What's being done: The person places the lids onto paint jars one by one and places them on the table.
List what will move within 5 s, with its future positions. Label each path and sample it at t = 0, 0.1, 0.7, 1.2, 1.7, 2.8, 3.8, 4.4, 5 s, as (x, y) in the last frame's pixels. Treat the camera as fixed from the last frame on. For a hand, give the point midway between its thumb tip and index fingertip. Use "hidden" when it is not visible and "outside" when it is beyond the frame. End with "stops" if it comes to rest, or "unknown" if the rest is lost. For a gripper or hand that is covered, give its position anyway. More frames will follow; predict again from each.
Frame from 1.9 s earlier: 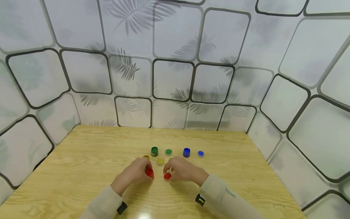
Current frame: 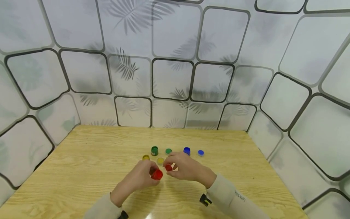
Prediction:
red jar lid: (169, 168) (169, 168) (165, 171) (164, 170) (162, 171) stops
right hand: (165, 170) (165, 171) (162, 173) (161, 173) (159, 173) (159, 174) (160, 174) (158, 169) (159, 175)

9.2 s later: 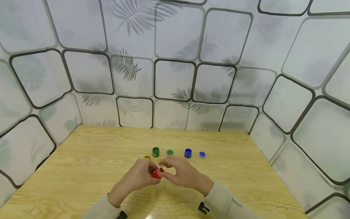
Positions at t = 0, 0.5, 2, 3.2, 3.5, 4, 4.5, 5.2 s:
right hand: (159, 170) (158, 175) (160, 175) stops

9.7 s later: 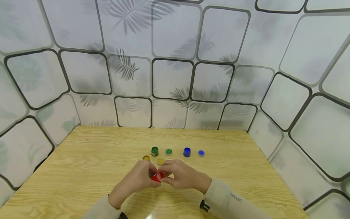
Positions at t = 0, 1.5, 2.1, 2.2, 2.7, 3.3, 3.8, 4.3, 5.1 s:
left hand: (161, 182) (159, 185) (148, 169) (145, 164) (144, 161) (147, 161) (147, 160) (149, 160) (152, 162)
right hand: (159, 177) (165, 168) (166, 160) (166, 160) (165, 157) (168, 157) (166, 160) (160, 160) (161, 165)

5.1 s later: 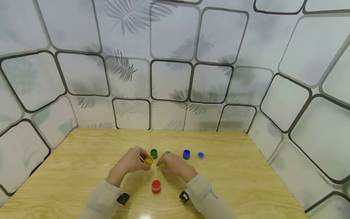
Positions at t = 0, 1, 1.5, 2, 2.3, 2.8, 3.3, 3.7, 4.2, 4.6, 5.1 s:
yellow paint jar: (148, 161) (152, 162) (154, 163) stops
left hand: (151, 165) (153, 164) (157, 165) stops
right hand: (160, 168) (163, 161) (159, 162) stops

